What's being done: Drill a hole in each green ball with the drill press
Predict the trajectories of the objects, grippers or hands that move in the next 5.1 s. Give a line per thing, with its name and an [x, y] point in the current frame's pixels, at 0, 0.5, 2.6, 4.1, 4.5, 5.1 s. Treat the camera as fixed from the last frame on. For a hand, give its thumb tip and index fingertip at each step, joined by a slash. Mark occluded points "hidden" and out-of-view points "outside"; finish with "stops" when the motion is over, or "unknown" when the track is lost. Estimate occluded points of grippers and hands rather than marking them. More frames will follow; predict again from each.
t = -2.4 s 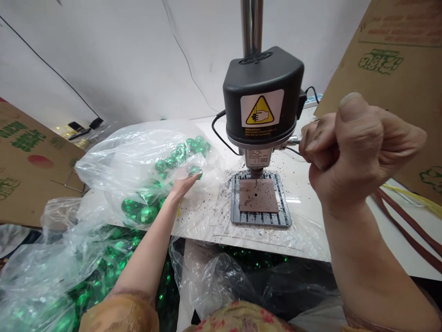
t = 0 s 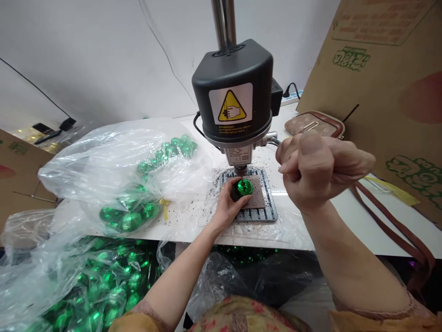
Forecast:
drill press feed lever: [275, 142] [275, 143] [266, 137] [275, 140] [279, 137] [278, 135]
shiny green ball: hidden hidden [185, 173] [227, 185] [237, 184] [245, 187]
left hand: [250, 196]/[242, 179] [250, 196]/[241, 179] [191, 164]/[186, 163] [227, 184]/[220, 177] [239, 187]/[232, 176] [250, 194]/[241, 180]
right hand: [295, 136]/[285, 174] [285, 156]/[288, 186] [308, 98]/[285, 147] [312, 110]/[286, 158] [311, 109]/[287, 160] [311, 75]/[290, 141]

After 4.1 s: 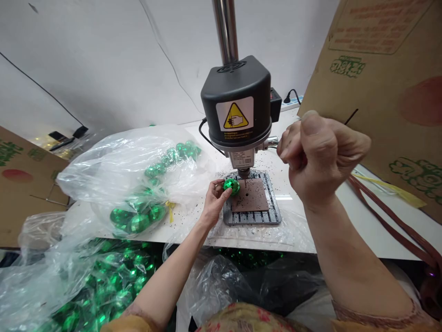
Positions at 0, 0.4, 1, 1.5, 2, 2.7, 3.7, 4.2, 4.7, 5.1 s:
drill press feed lever: [274, 144] [277, 141] [276, 140] [272, 142] [271, 145] [273, 148] [265, 144] stops
shiny green ball: [231, 187] [240, 187] [248, 189] [249, 191] [249, 191] [249, 191] [255, 270] hidden hidden hidden
left hand: [231, 187]/[224, 180] [242, 189]/[235, 179] [253, 196]/[244, 183] [252, 199]/[244, 182] [252, 199]/[244, 183] [252, 199]/[244, 183] [248, 269]/[254, 254] unknown
right hand: [304, 118]/[285, 159] [303, 117]/[285, 161] [302, 90]/[287, 145] [296, 120]/[286, 164] [292, 144]/[281, 174] [282, 163]/[287, 188] [295, 94]/[285, 136] unknown

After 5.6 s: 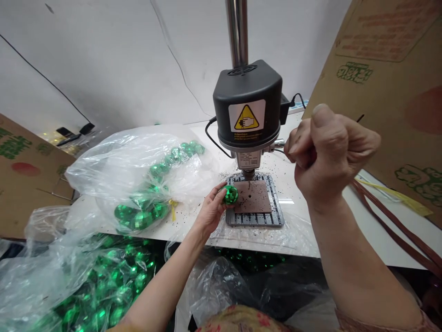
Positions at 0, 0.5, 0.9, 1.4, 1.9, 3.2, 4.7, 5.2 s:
shiny green ball: [231, 195] [241, 184] [247, 186] [251, 191] [252, 191] [251, 191] hidden hidden
left hand: [227, 187]/[226, 181] [243, 189]/[236, 176] [250, 193]/[243, 178] [255, 195]/[247, 184] stops
right hand: [314, 109]/[293, 153] [312, 113]/[294, 156] [313, 114]/[295, 156] [311, 108]/[295, 154] [308, 125]/[292, 166] [305, 113]/[292, 157] unknown

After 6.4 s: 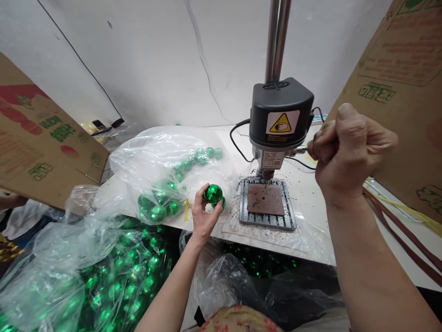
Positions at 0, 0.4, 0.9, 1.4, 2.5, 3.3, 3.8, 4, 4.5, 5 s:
drill press feed lever: [304, 149] [307, 150] [310, 150] [313, 148] [310, 147] [305, 151] [305, 153] [306, 151] stops
shiny green ball: [213, 194] [237, 202] [254, 189] [260, 189] [265, 193] [266, 192] [266, 192] [266, 192] [280, 266] hidden
shiny green ball: [220, 203] [223, 197] [226, 194] [226, 194] [226, 194] [226, 194] [226, 194] [226, 194] [226, 194] [223, 196]
left hand: [221, 200]/[209, 185] [233, 198]/[238, 198] [258, 189]/[251, 178] [266, 196]/[258, 181] [271, 197]/[264, 184] [272, 197]/[264, 184] [271, 197]/[264, 184] [272, 197]/[264, 184] [289, 289]/[289, 263] [224, 196]/[222, 187]
right hand: [341, 110]/[318, 142] [343, 110]/[322, 146] [348, 105]/[320, 145] [346, 105]/[320, 145] [334, 126]/[315, 161] [322, 151]/[309, 176] [313, 167]/[309, 191] [323, 149]/[312, 176] [371, 98]/[321, 143] [340, 107]/[318, 143]

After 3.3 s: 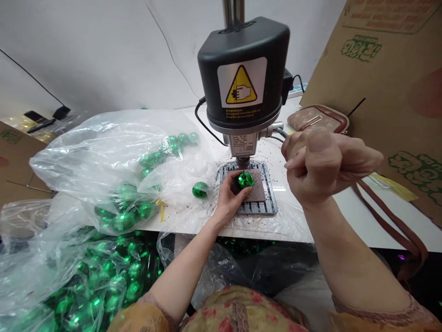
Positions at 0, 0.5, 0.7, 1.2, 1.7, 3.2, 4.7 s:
drill press feed lever: [280, 134] [281, 137] [281, 134] [281, 130] [278, 131] [292, 125] [281, 131]
shiny green ball: [245, 181] [245, 181] [245, 181] [262, 257] hidden hidden hidden
shiny green ball: [200, 190] [200, 190] [200, 190] [200, 190] [200, 191] [244, 180] [245, 181]
left hand: [251, 186]/[243, 173] [251, 186]/[243, 173] [251, 186]/[243, 172] [272, 278]/[270, 254] [201, 191]/[198, 181] [249, 187]/[240, 172] [251, 188]/[242, 173]
right hand: [302, 133]/[287, 169] [291, 156]/[288, 185] [304, 129]/[290, 168] unknown

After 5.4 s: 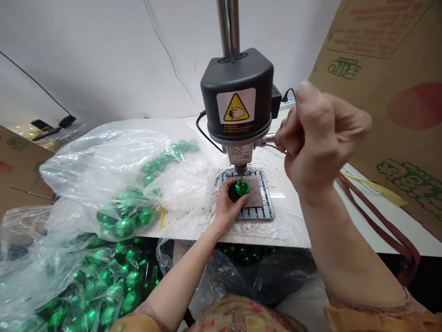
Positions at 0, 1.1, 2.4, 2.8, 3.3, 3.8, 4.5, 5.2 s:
drill press feed lever: [271, 140] [264, 132] [264, 136] [267, 144] [273, 152] [277, 156] [274, 143] [282, 149]
shiny green ball: hidden hidden hidden [181, 188] [183, 212] [231, 239] [227, 200] [235, 182]
right hand: [297, 94]/[280, 143] [298, 89]/[285, 133] [298, 94]/[284, 137] [301, 97]/[285, 142] [304, 97]/[284, 148] [306, 94]/[279, 135] [299, 96]/[275, 110] [315, 96]/[286, 151]

